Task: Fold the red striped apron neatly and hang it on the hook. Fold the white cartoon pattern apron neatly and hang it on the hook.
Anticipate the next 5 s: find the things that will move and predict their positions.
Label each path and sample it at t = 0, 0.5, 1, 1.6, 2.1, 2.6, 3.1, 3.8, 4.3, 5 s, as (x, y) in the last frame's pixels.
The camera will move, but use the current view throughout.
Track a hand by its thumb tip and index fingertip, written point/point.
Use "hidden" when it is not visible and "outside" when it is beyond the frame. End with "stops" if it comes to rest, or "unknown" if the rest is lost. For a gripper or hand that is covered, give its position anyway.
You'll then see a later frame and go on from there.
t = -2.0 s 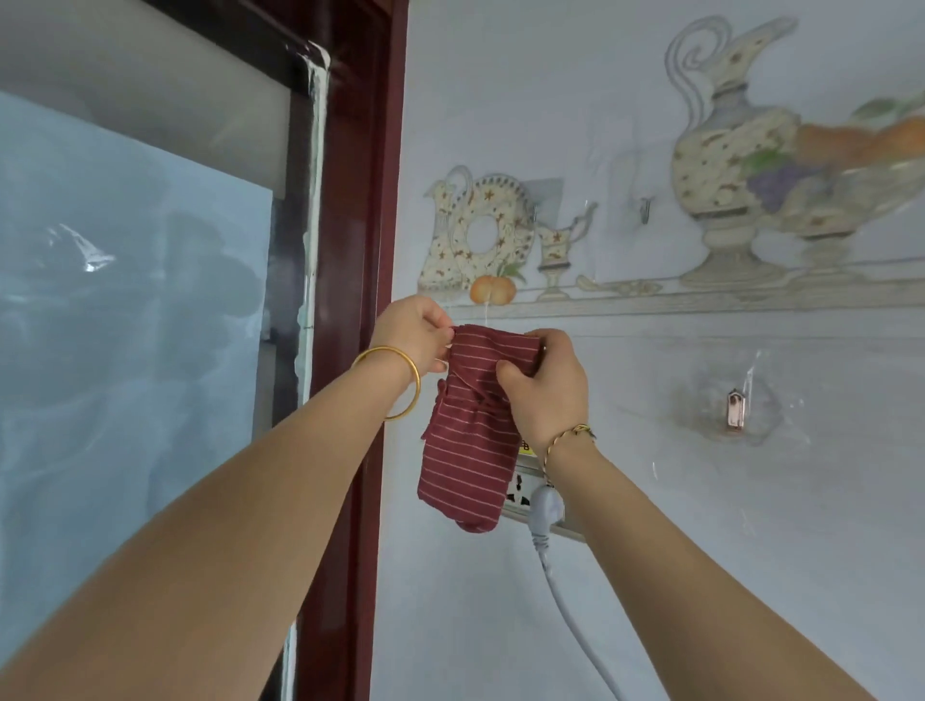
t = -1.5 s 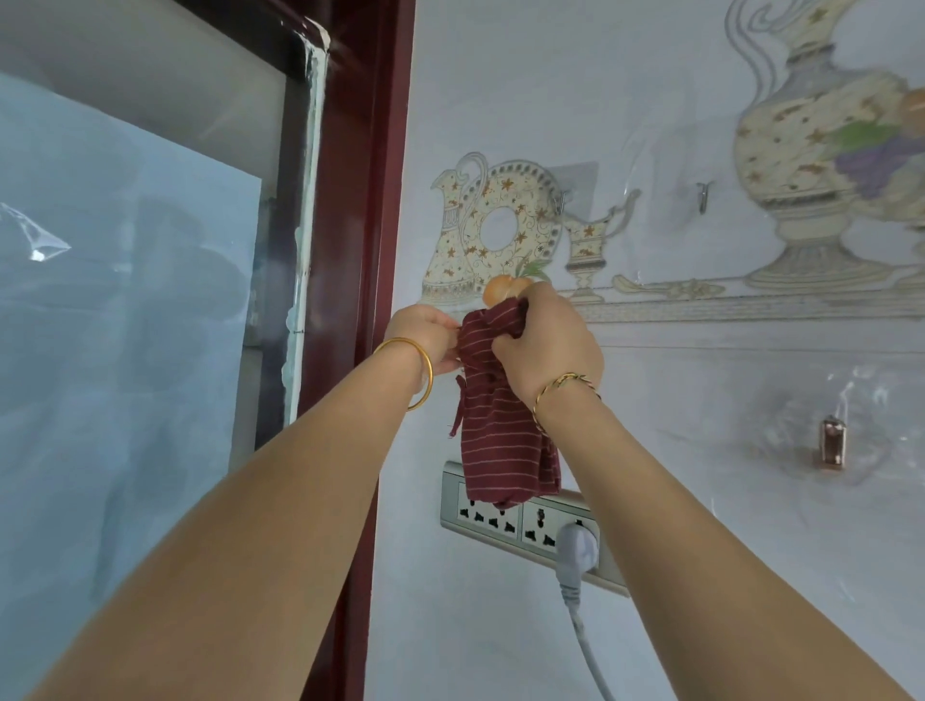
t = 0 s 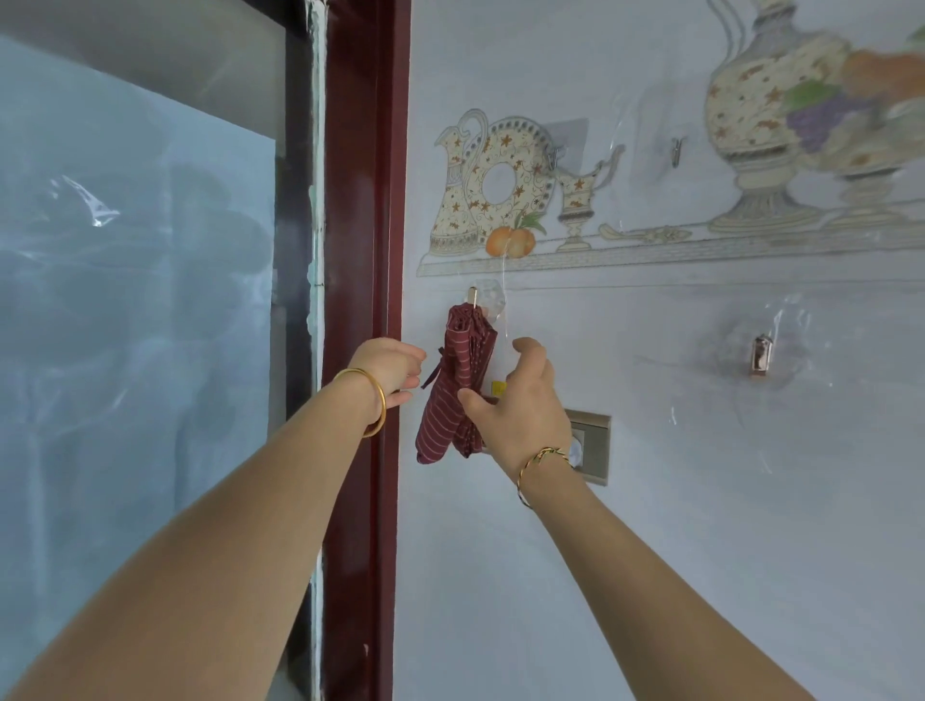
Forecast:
left hand: (417, 364)/(428, 354) outside unknown
right hand: (460, 385)/(511, 340) outside unknown

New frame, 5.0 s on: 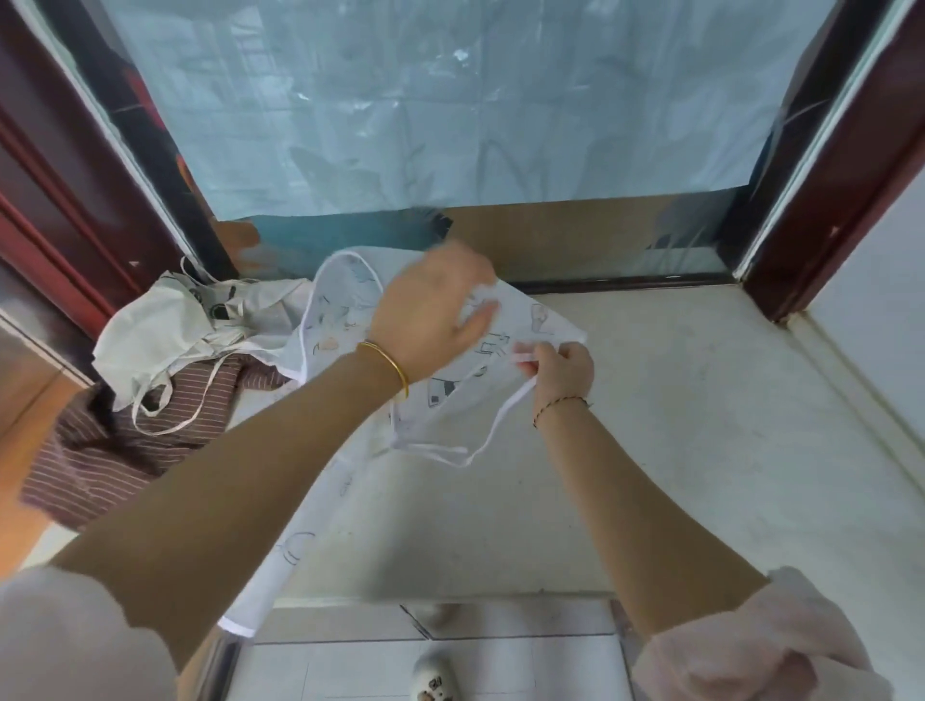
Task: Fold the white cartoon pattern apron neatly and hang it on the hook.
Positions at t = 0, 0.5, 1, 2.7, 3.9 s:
white cartoon pattern apron: (405, 397) (459, 440) (457, 648) outside outside
left hand: (495, 296)/(479, 278) (430, 372)/(443, 361) outside (420, 567)/(444, 533) (454, 570)/(456, 576)
right hand: (534, 355)/(541, 351) (624, 403)/(614, 372) (680, 629)/(683, 643) (668, 548)/(641, 548) (662, 572)/(648, 581)

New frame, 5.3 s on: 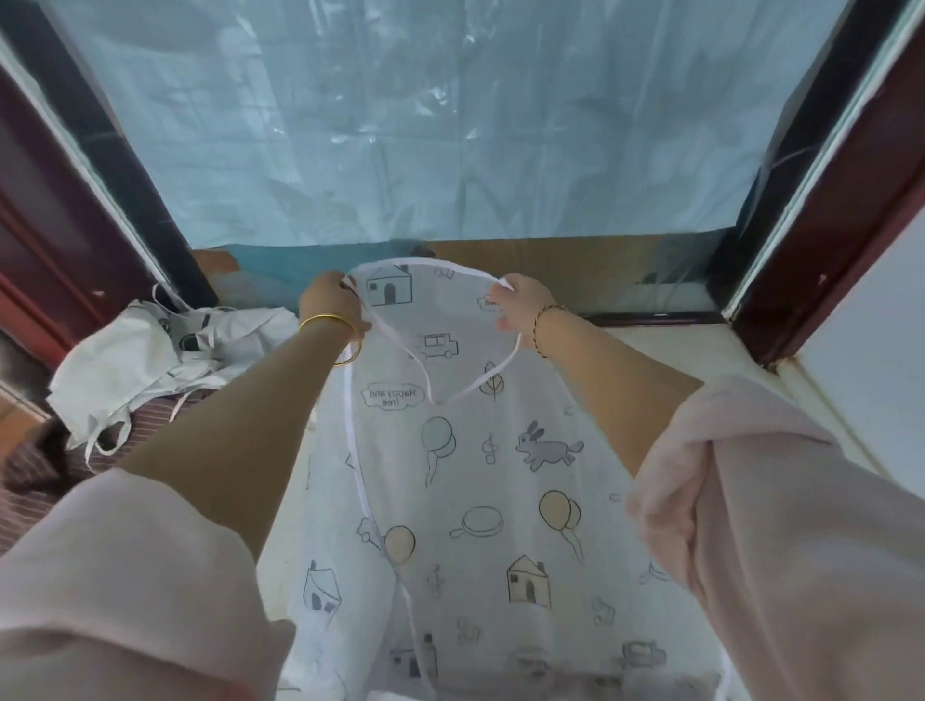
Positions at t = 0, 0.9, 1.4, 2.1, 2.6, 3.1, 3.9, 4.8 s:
white cartoon pattern apron: (477, 520) (491, 437) (486, 487) (486, 533) (509, 475) (533, 414) (539, 493) (543, 499)
left hand: (349, 300)/(349, 288) (549, 278)/(552, 272) (605, 429)/(609, 420) (421, 413)/(416, 428) unknown
right hand: (493, 290)/(488, 303) (587, 185)/(581, 180) (706, 433)/(704, 412) (498, 425)/(466, 389) unknown

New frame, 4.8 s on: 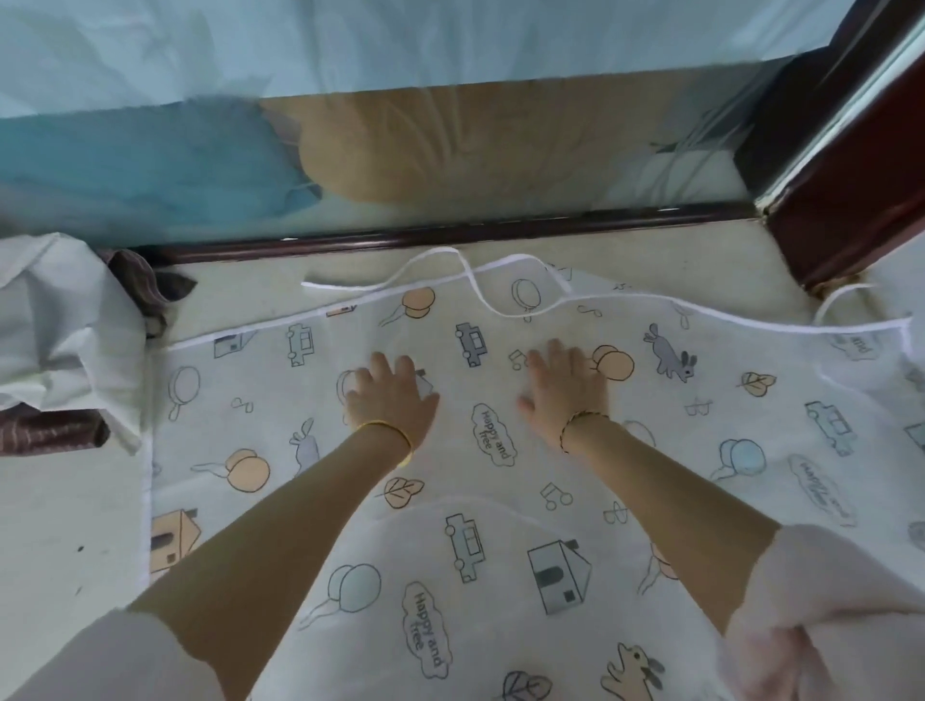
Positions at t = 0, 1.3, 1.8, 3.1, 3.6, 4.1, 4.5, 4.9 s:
white cartoon pattern apron: (491, 520) (497, 546) (505, 501) (500, 544) (491, 689) (433, 574) (436, 429) (447, 452)
left hand: (432, 387)/(397, 358) (481, 679)/(510, 630) (461, 562)/(468, 544) (509, 629)/(473, 490) outside (249, 529)/(248, 498) (314, 323)/(330, 315) (447, 407)/(444, 318)
right hand: (527, 390)/(536, 353) outside/(642, 671) (616, 608)/(642, 558) (817, 604)/(777, 588) (919, 634)/(901, 674) (713, 445)/(682, 412) (531, 398)/(534, 400) (519, 243)/(501, 272)

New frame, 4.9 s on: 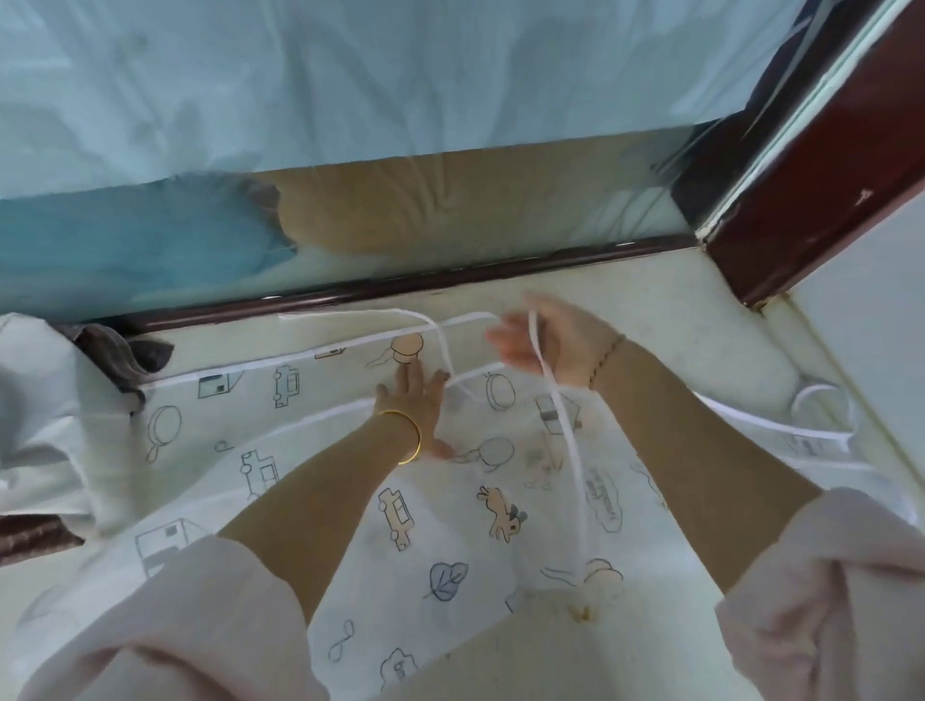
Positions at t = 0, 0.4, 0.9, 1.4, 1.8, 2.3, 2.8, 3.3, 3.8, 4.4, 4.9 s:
white cartoon pattern apron: (462, 499) (492, 534) (528, 519) (497, 516) (474, 494) (472, 487) (486, 492) (476, 478) (487, 477) (492, 456) (490, 446)
left hand: (451, 451)/(437, 364) (495, 401)/(457, 395) (545, 210)/(547, 208) (477, 414)/(447, 401) (397, 404)/(382, 389) (407, 377)/(396, 367) (360, 391)/(347, 385) (400, 437)/(386, 425) (435, 542)/(413, 509) (421, 539)/(395, 505) (460, 550)/(454, 547)
right hand: (515, 296)/(500, 323) (591, 343)/(585, 342) (627, 401)/(642, 404) (577, 358)/(574, 353) (550, 368)/(546, 342) (490, 353)/(487, 340) (532, 372)/(529, 354) (479, 392)/(466, 359) (549, 518)/(544, 486) (592, 516)/(598, 481) (640, 552)/(616, 525)

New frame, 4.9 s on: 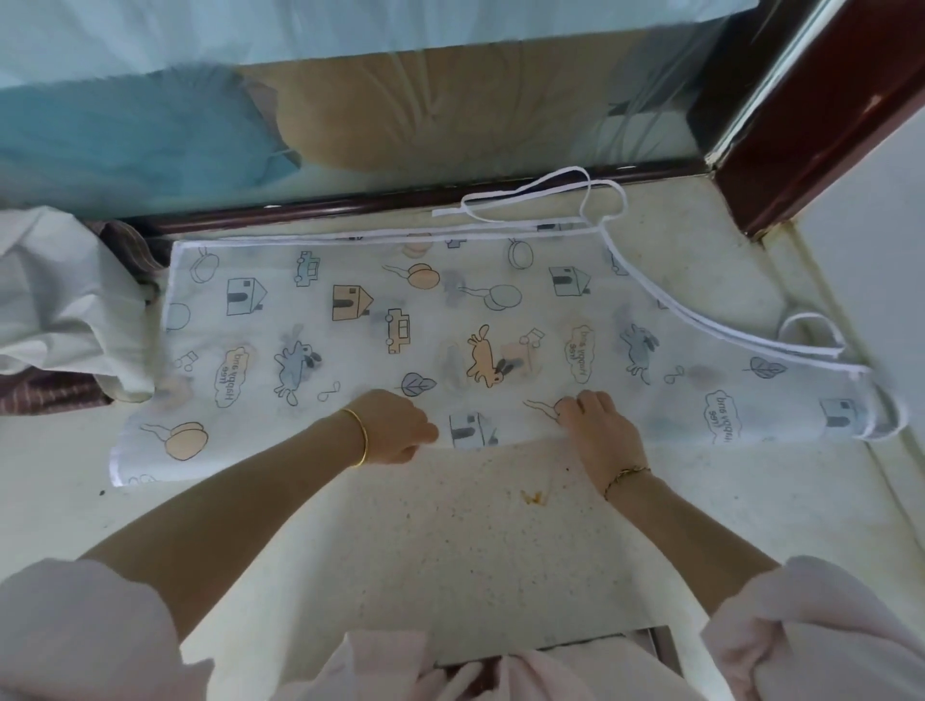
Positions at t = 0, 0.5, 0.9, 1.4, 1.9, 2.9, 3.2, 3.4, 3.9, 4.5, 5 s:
white cartoon pattern apron: (462, 347) (460, 412) (455, 402) (451, 402) (451, 395) (450, 395) (463, 387) (493, 377) (534, 353) (571, 304) (596, 397)
left hand: (426, 432)/(423, 432) (426, 326)/(430, 324) (383, 302)/(372, 285) (382, 297)/(374, 286) (371, 286)/(362, 271) (547, 307)/(556, 284) (646, 425)/(681, 355) (703, 405)/(705, 352) (825, 376)/(781, 354) (903, 296)/(903, 303) (830, 249)/(804, 247)
right hand: (595, 451)/(576, 427) (551, 337)/(537, 331) (494, 272)/(486, 266) (472, 283)/(477, 281) (462, 271)/(459, 259) (646, 359)/(651, 330) (750, 418)/(758, 394) (833, 424)/(841, 403) (849, 422)/(873, 434) (847, 411)/(850, 399) (854, 439)/(851, 423)

